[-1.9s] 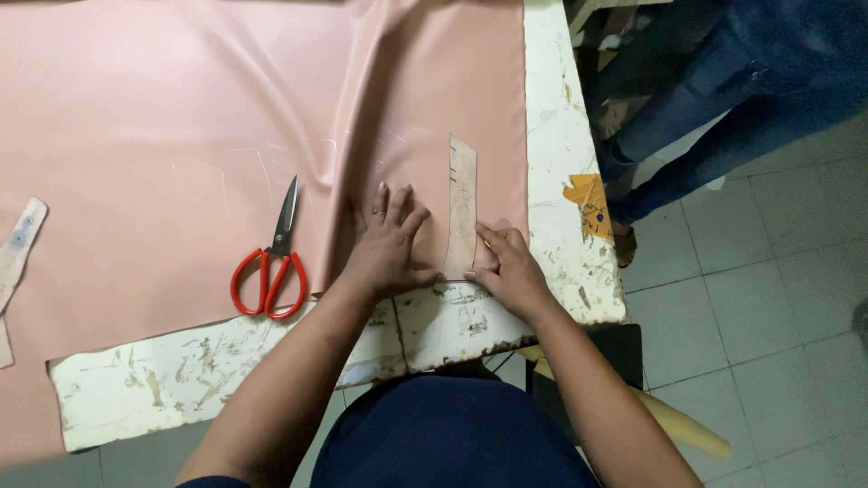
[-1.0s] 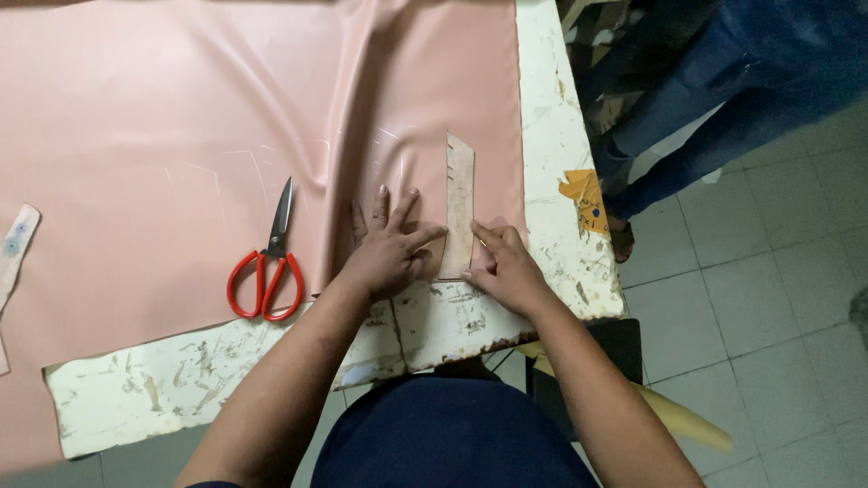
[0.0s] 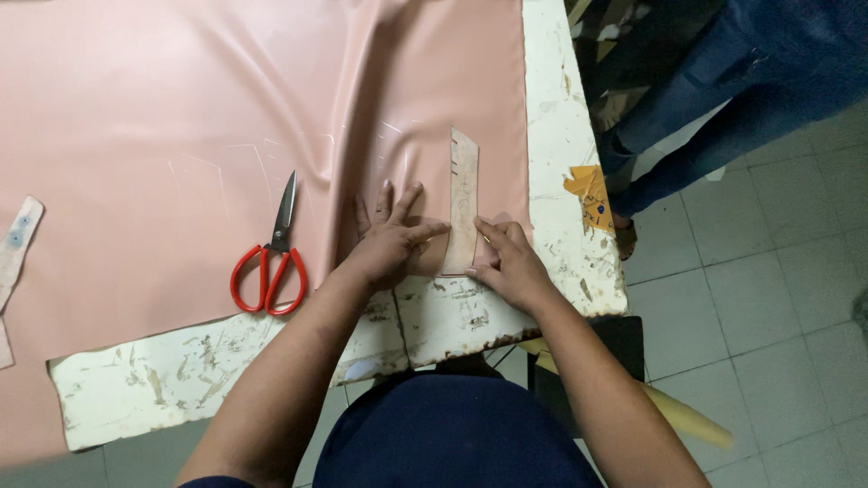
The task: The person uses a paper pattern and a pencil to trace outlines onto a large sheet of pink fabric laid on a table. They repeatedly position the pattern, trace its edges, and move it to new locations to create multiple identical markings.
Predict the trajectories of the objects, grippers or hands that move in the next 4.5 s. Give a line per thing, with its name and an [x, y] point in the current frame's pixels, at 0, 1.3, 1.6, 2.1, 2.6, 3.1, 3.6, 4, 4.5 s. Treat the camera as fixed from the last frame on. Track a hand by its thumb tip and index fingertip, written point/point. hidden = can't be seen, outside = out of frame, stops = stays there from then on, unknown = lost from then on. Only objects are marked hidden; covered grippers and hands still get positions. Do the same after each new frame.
thin gold-colored pencil: [487, 240] [490, 238] [485, 228] [475, 210] [464, 190] [478, 170] [480, 159] [480, 151] [484, 143]
left hand: [422, 247]/[442, 234] [463, 272]/[463, 255] [486, 271]/[473, 243] [491, 333]/[492, 292] [487, 270]/[482, 237] [481, 260]/[476, 213] [482, 244]/[476, 218] [483, 244]/[479, 225] [482, 245]/[477, 228]
right hand: [469, 273]/[475, 217] [481, 255]/[479, 221] [491, 191]/[490, 190] [445, 256]/[446, 259] [453, 193]/[457, 191] [465, 171]/[467, 170] [466, 160]/[467, 158] [469, 153]/[470, 151] [468, 141]/[471, 138]

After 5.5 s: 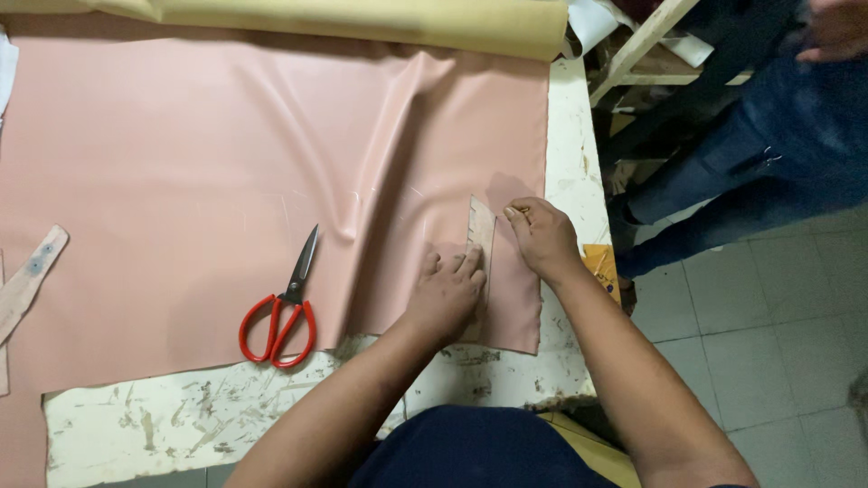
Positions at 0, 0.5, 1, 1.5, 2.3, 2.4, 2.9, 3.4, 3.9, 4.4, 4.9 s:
curved paper pattern with black notch marks: [480, 260] [477, 263] [474, 262] [471, 262] [510, 276] [505, 266] [501, 267] stops
thin gold-colored pencil: [521, 210] [492, 319] [483, 335] [504, 304] [534, 258] [532, 249] [515, 311] stops
left hand: [469, 301]/[475, 282] [465, 311]/[473, 271] [464, 304]/[470, 270] [463, 309]/[461, 249] [455, 298]/[475, 282] [461, 299]/[479, 287] [473, 334]/[481, 289] [452, 295]/[467, 274] [459, 312]/[480, 298] [456, 307]/[480, 298] [465, 305]/[477, 304]
right hand: [507, 208]/[509, 204] [496, 325]/[495, 320] [481, 343]/[480, 336] [490, 278]/[483, 279] [510, 252]/[517, 242] [508, 248]/[518, 238] [497, 334]/[509, 301] [499, 328]/[515, 293] stops

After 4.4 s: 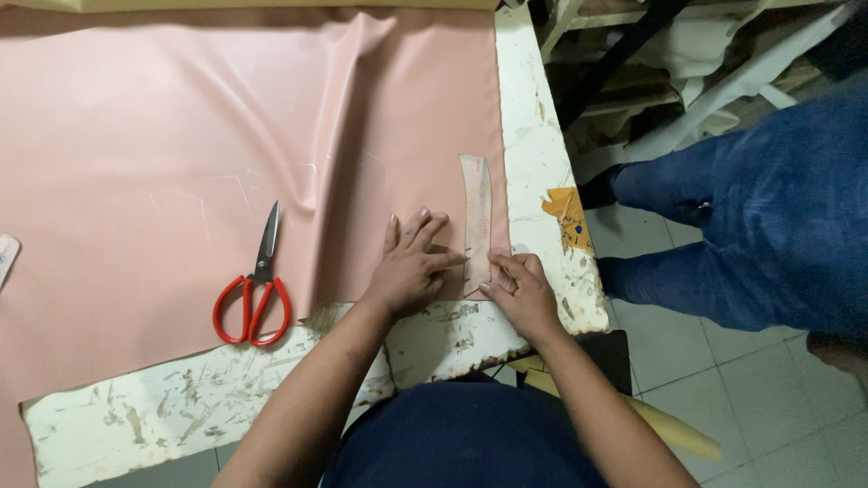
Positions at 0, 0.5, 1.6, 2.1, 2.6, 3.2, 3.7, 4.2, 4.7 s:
left hand: [438, 276]/[460, 264] [446, 272]/[458, 270] [440, 280]/[459, 271] [454, 289]/[448, 275] [450, 293]/[458, 277] [442, 279]/[461, 273] [437, 280]/[457, 274] [423, 258]/[434, 253] [459, 284]/[463, 245]
right hand: [484, 289]/[492, 258] [485, 288]/[491, 257] [498, 274]/[512, 256] [500, 276]/[501, 274] [487, 289]/[493, 265] stops

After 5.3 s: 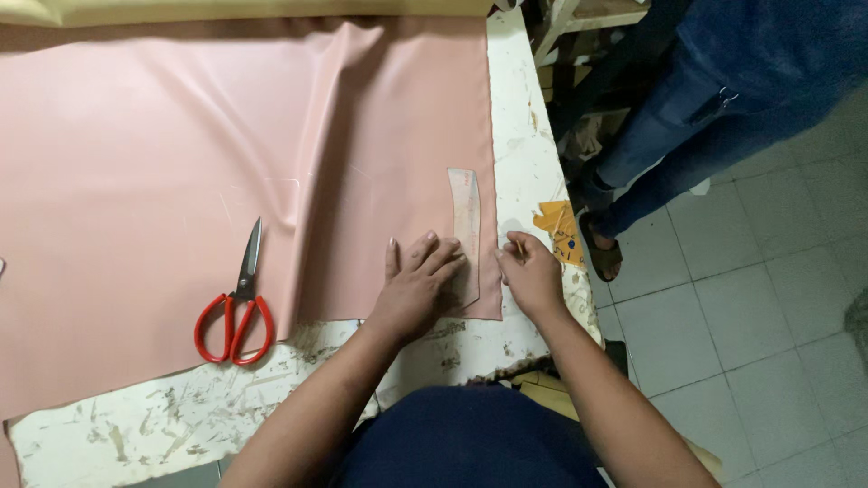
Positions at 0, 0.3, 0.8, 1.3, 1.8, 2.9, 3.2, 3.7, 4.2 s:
curved paper pattern with black notch marks: [467, 239] [465, 239] [468, 237] [465, 237] [464, 237] [512, 210] [531, 200] [504, 208] [456, 215]
thin gold-colored pencil: [518, 251] [504, 247] hidden hidden hidden hidden hidden [539, 239] [492, 262]
large pink fabric sheet: [236, 198] [236, 198] [236, 200] [237, 199] [236, 198] [212, 197] [183, 211] [149, 219] [157, 225]
left hand: [450, 300]/[460, 259] [448, 300]/[459, 261] [442, 297]/[461, 257] [446, 295]/[459, 258] [458, 320]/[465, 269] [309, 360]/[302, 330] [242, 361]/[215, 333] [246, 329]/[222, 294] [273, 375]/[242, 339]
right hand: [496, 249]/[506, 233] [482, 246]/[493, 239] [488, 249]/[490, 250] [488, 251]/[488, 249] [487, 249]/[487, 246] [493, 261]/[533, 224] [514, 245]/[545, 209] [508, 232]/[506, 226] [460, 256]/[462, 246]

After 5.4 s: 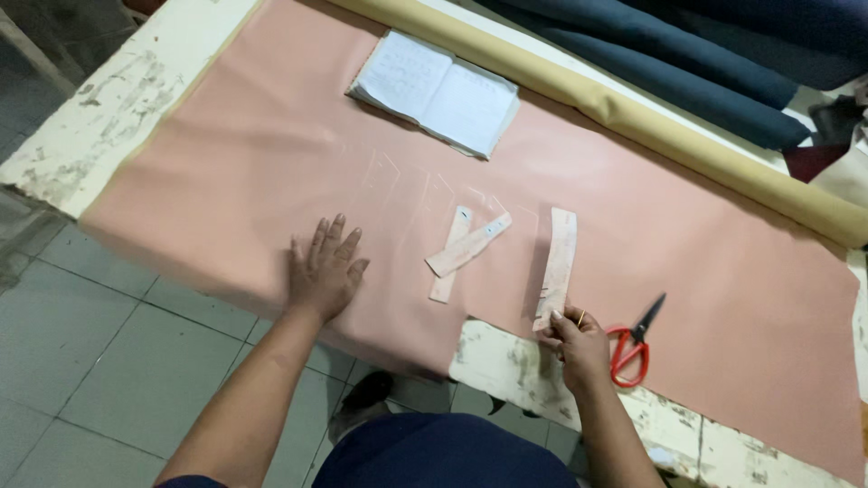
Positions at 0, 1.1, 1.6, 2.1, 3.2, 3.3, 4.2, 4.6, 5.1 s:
curved paper pattern with black notch marks: [557, 268] [432, 266] [439, 265] [419, 247] [393, 215] stops
thin gold-colored pencil: [580, 319] [473, 352] [498, 347] [467, 330] hidden hidden hidden hidden hidden
left hand: [369, 257]/[359, 221] [306, 190]/[306, 154] [241, 168]/[253, 135] [237, 164]/[250, 128] [248, 192]/[257, 158] [247, 191]/[256, 158] [219, 178]/[228, 142] [202, 184]/[210, 162] [217, 178]/[217, 155]
right hand: [554, 308]/[553, 308] [450, 343]/[467, 337] [470, 337]/[491, 334] [445, 326]/[451, 320] [323, 229]/[342, 211] [329, 228]/[349, 212] [412, 254]/[434, 246] [445, 267]/[468, 255] [481, 281]/[503, 270]

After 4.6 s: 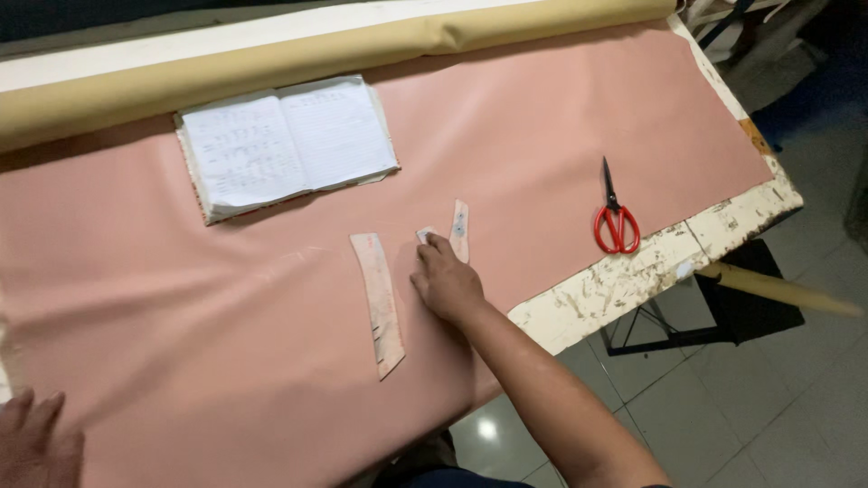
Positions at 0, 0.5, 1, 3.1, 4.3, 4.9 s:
large pink fabric sheet: [380, 237] [366, 245] [369, 238] [449, 211] [429, 214] [429, 214]
left hand: [109, 423]/[90, 396] [122, 403]/[92, 384] [242, 362]/[205, 341] [311, 375]/[279, 370] [365, 362]/[324, 355] [359, 357]/[321, 350]
right hand: [415, 275]/[421, 247] [449, 258]/[455, 233] [484, 240]/[488, 217] [614, 197]/[620, 183] [632, 163]/[639, 152] [630, 163]/[638, 144]

